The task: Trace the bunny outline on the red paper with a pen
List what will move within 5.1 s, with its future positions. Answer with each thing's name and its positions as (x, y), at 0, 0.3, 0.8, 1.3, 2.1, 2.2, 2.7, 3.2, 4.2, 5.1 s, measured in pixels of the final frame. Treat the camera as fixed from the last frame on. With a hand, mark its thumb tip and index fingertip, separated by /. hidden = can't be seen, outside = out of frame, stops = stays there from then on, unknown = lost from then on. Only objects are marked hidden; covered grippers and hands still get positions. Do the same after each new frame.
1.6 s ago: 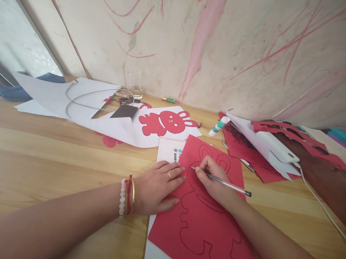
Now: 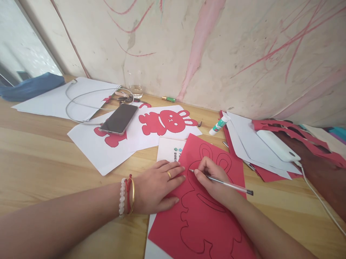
left hand: (178, 201)/(185, 180) (178, 200)/(185, 180) (178, 200)/(184, 179) (178, 200)/(185, 179) (178, 200)/(184, 179) (177, 200)/(185, 179) (176, 194)/(185, 176) stops

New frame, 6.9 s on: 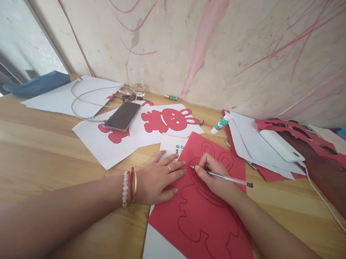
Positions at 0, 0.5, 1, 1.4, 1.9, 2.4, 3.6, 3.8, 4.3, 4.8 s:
clear ballpoint pen with black end: (221, 176) (226, 169) (225, 172) (223, 173) stops
left hand: (177, 189)/(185, 173) (181, 189)/(184, 169) (176, 175)/(183, 172) stops
right hand: (196, 167)/(204, 172) (201, 161)/(209, 166) (199, 162)/(207, 166) (198, 162)/(205, 167) (197, 163)/(205, 169) stops

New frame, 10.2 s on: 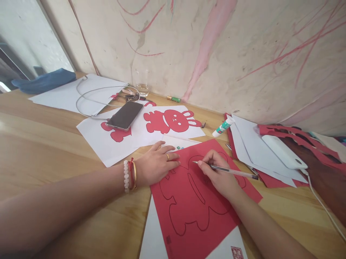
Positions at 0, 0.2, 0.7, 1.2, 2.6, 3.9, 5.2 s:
clear ballpoint pen with black end: (225, 170) (224, 167) (220, 169) stops
left hand: (170, 166)/(177, 166) (172, 170)/(180, 166) (175, 191)/(179, 165) stops

